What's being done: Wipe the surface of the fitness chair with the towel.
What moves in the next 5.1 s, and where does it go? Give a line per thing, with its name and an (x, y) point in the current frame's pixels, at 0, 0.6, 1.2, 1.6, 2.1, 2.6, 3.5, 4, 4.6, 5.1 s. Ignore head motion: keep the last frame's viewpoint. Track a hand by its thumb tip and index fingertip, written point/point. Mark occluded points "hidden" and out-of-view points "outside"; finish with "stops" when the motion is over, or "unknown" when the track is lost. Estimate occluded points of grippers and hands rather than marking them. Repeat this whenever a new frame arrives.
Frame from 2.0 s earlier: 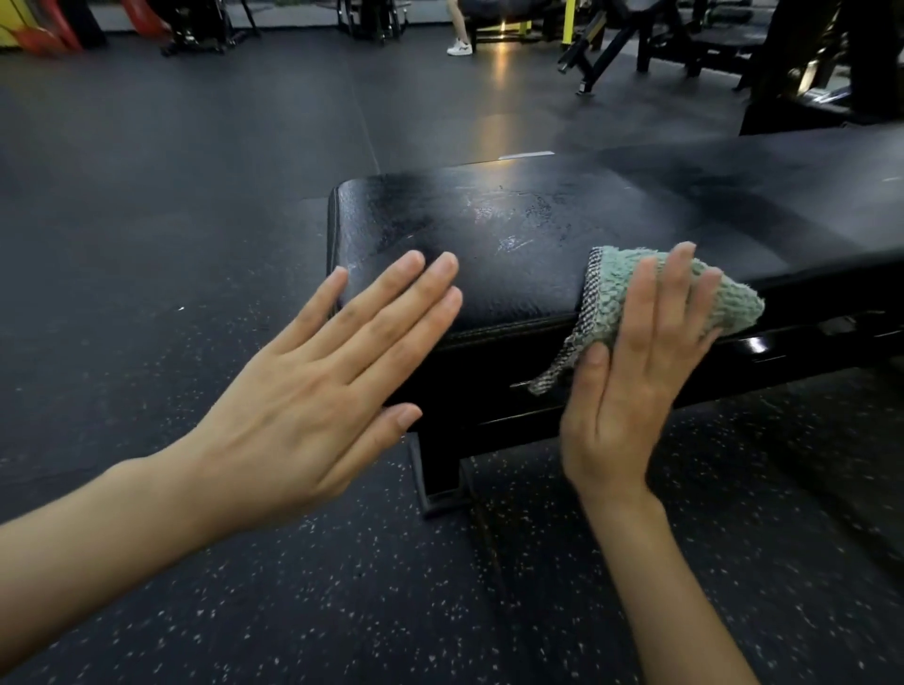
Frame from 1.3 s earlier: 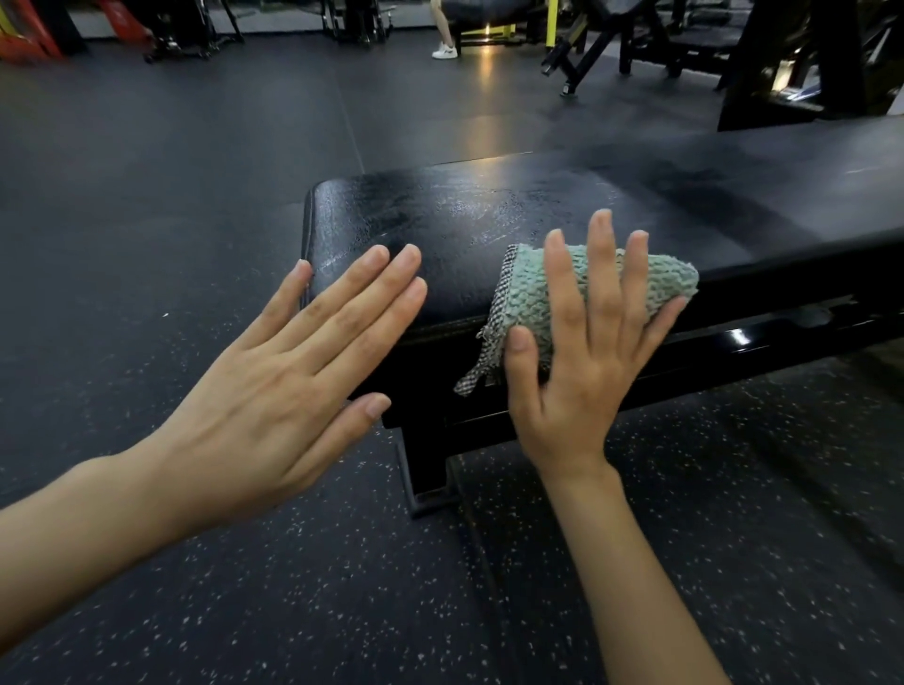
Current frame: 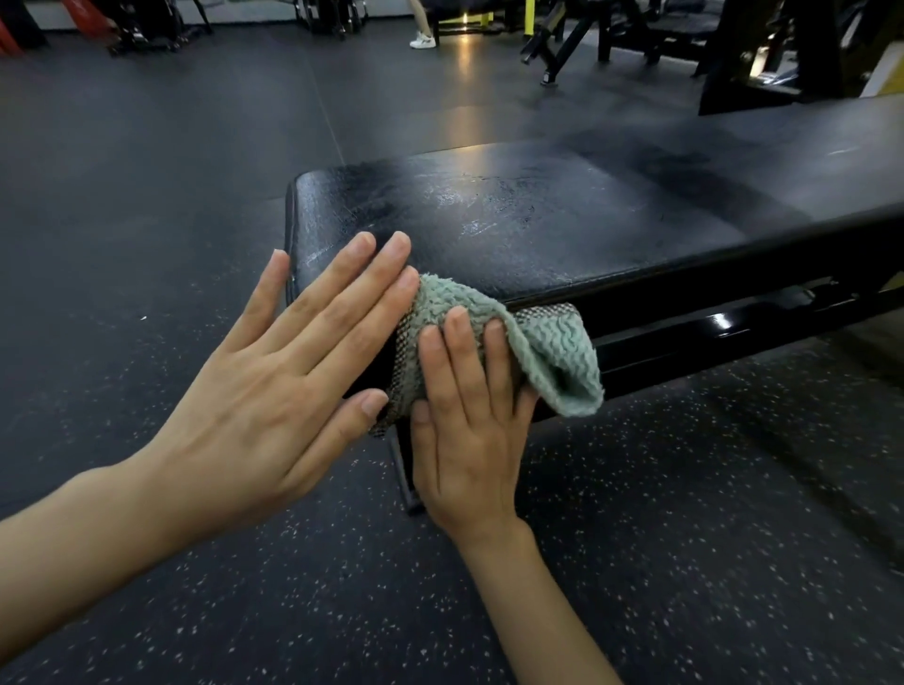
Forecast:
green knitted towel: (487, 343) (716, 258) (595, 298) (694, 273) (701, 272) (855, 237) (874, 228) (837, 247) outside (900, 233)
left hand: (384, 366)/(401, 252) (419, 352)/(442, 250) (409, 359)/(441, 259) (485, 357)/(509, 258) (567, 350)/(600, 257) (644, 331)/(679, 243) (724, 305)/(769, 220) (761, 297)/(801, 215) (777, 292)/(820, 210) (806, 284)/(851, 202)
right hand: (431, 384)/(453, 314) (643, 276)/(679, 204) (546, 324)/(569, 249) (667, 293)/(701, 231) (648, 291)/(695, 238) (831, 243)/(866, 200) (830, 254)/(874, 191) (778, 288)/(838, 229) (883, 235)/outside (865, 246)/outside

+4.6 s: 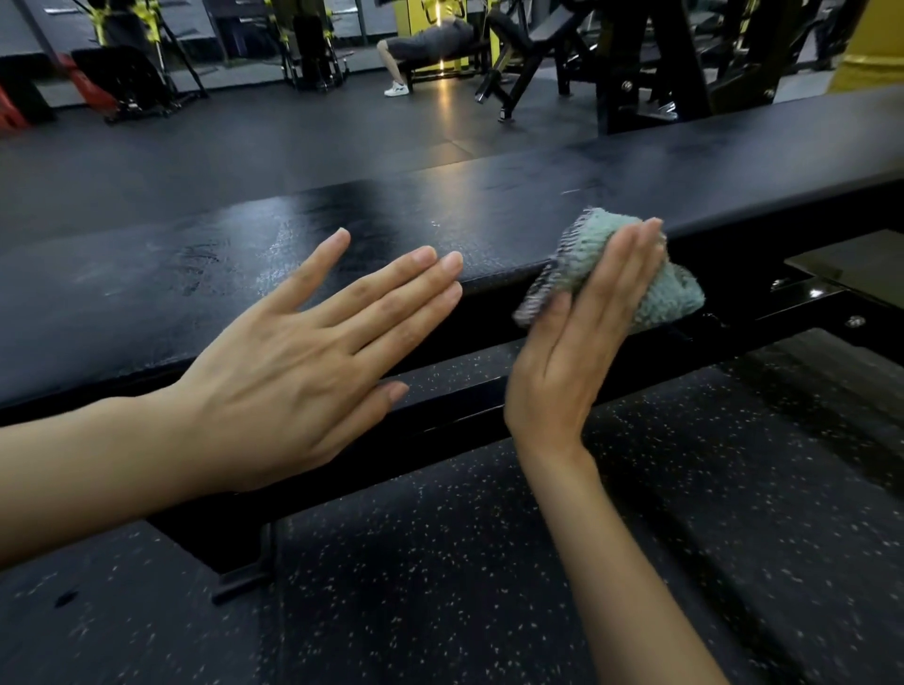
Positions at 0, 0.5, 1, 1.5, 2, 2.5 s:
green knitted towel: (610, 273) (590, 283) (642, 262) (714, 241) (699, 235) (751, 215)
left hand: (400, 367)/(442, 270) (444, 354)/(485, 257) (493, 337)/(535, 241) (539, 323)/(583, 230) (598, 305)/(640, 205) (588, 322)/(645, 234)
right hand: (571, 286)/(632, 243) (550, 300)/(612, 250) (603, 267)/(669, 230) (691, 236)/(757, 204) (664, 248)/(730, 218) (757, 201)/(812, 184)

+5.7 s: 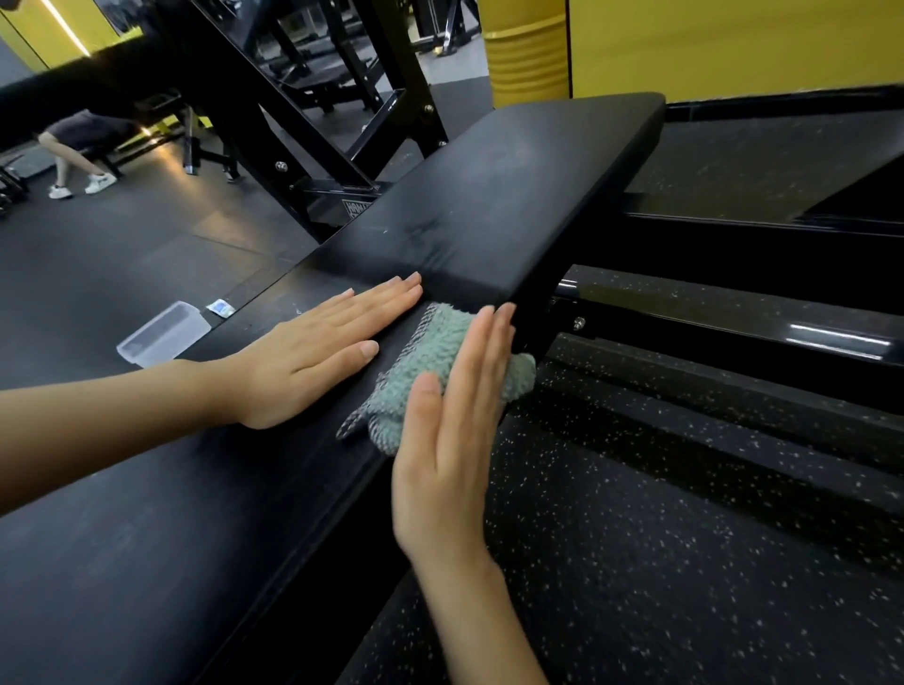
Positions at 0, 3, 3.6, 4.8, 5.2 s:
green knitted towel: (441, 374) (517, 251) (522, 247) (565, 206) (548, 231)
left hand: (374, 341)/(412, 286) (414, 285)/(437, 233) (437, 258)/(465, 216) (482, 210)/(510, 178) (493, 201)/(519, 166)
right hand: (431, 371)/(482, 311) (521, 242)/(564, 201) (524, 238)/(566, 196) (570, 183)/(608, 155) (537, 227)/(585, 185)

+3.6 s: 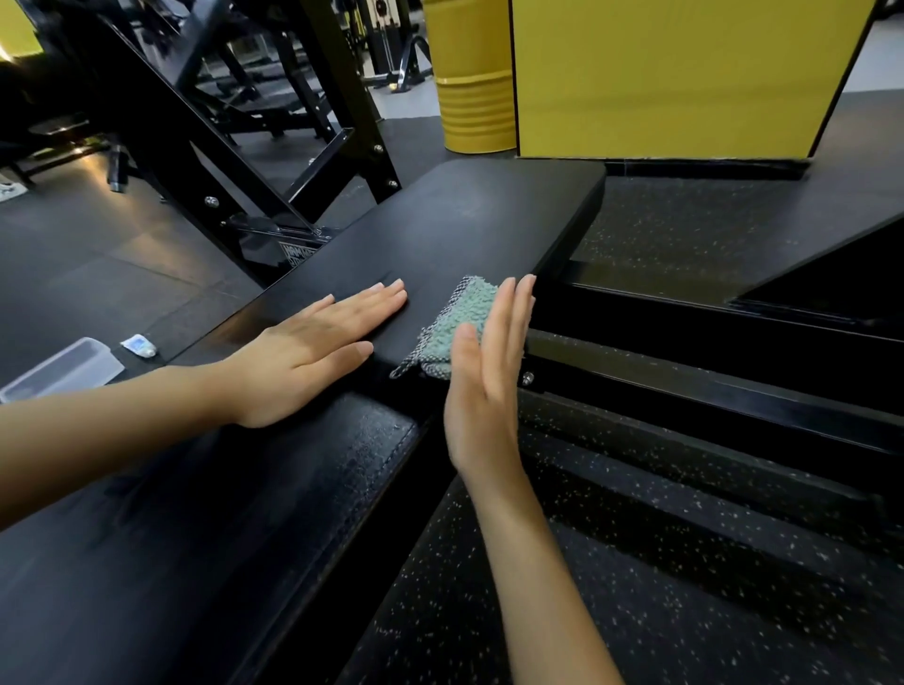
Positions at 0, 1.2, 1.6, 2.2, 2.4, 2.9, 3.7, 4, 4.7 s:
green knitted towel: (466, 328) (512, 279) (493, 316) (517, 257) (513, 266) (534, 233) (530, 236) (528, 239) (539, 235)
left hand: (371, 341)/(404, 290) (424, 283)/(455, 247) (436, 272)/(464, 233) (445, 261)/(470, 226) (448, 258)/(471, 223) (454, 252)/(474, 222) (463, 241)/(480, 212) stops
right hand: (467, 322)/(512, 275) (517, 259)/(553, 229) (481, 313)/(532, 266) (514, 236)/(554, 205) (501, 256)/(547, 221) (542, 210)/(573, 187) (522, 222)/(547, 195) (529, 218)/(552, 192) (535, 217)/(544, 203)

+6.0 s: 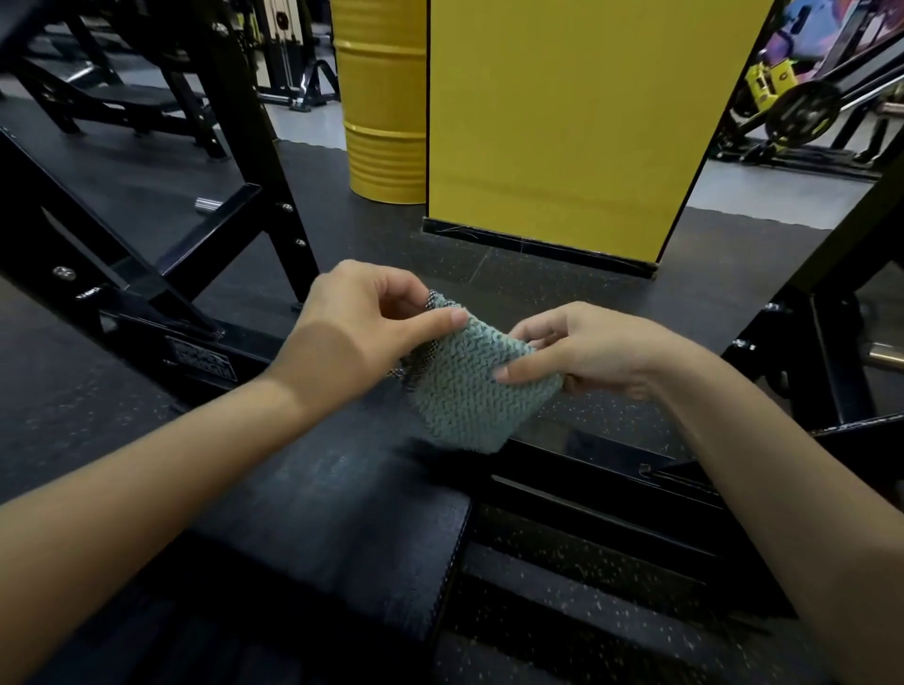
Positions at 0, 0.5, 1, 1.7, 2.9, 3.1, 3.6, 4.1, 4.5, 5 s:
green knitted towel: (473, 379) (453, 338) (445, 367) (444, 427) (499, 346) (503, 339) (504, 337) (492, 329) (407, 364) (369, 367)
left hand: (469, 314)/(437, 329) (408, 300)/(409, 287) (407, 359)/(381, 279) (445, 397)/(417, 352) (461, 369)/(478, 336) (457, 371)/(478, 337) (459, 368)/(477, 330) (450, 347)/(446, 300) (375, 329)/(382, 290) (392, 367)/(414, 337)
right hand: (493, 387)/(495, 375) (464, 303)/(480, 323) (454, 339)/(469, 348) (432, 424)/(451, 438) (508, 353)/(512, 317) (512, 347)/(506, 318) (510, 340)/(498, 312) (489, 328)/(473, 302) (369, 379)/(341, 322) (438, 370)/(421, 329)

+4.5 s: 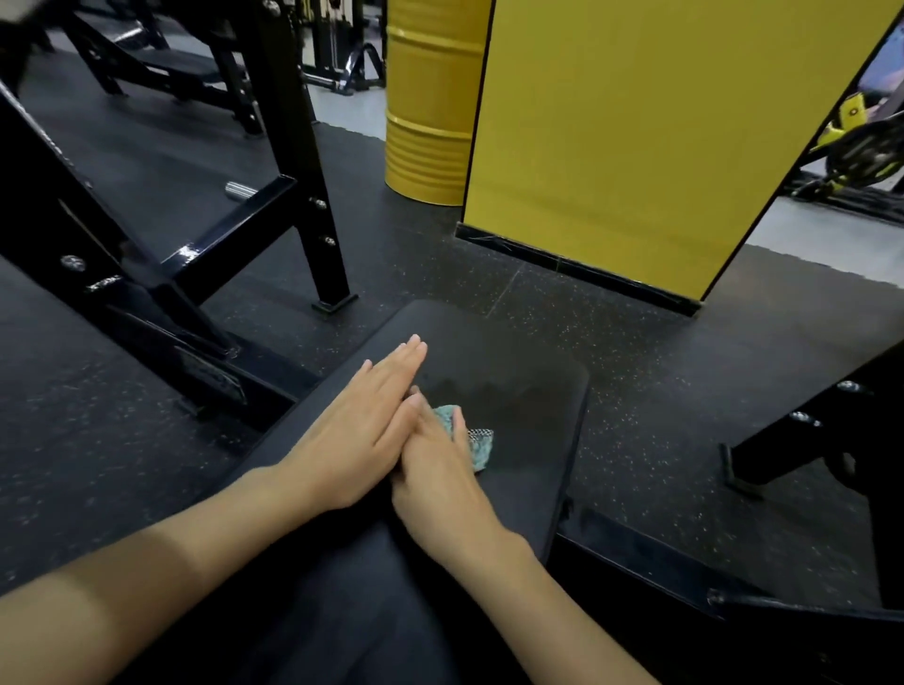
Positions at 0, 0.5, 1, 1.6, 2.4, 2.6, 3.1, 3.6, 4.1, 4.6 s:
green knitted towel: (445, 435) (402, 439) (348, 474) (351, 463) (330, 417) (308, 440) (282, 466) (321, 395) (336, 384) (340, 384)
left hand: (416, 399)/(426, 341) (433, 456)/(456, 401) (356, 483)/(385, 452) (373, 471)/(403, 406) (354, 421)/(357, 361) (326, 440)/(333, 378) (305, 468)/(305, 397) (318, 397)/(320, 350) (327, 389)/(336, 345) (320, 384)/(326, 350)
right hand: (399, 448)/(374, 376) (481, 446)/(465, 393) (457, 463)/(438, 397) (451, 467)/(434, 403) (396, 473)/(379, 419) (392, 475)/(383, 419) (390, 473)/(378, 419) (381, 467)/(371, 416) stops

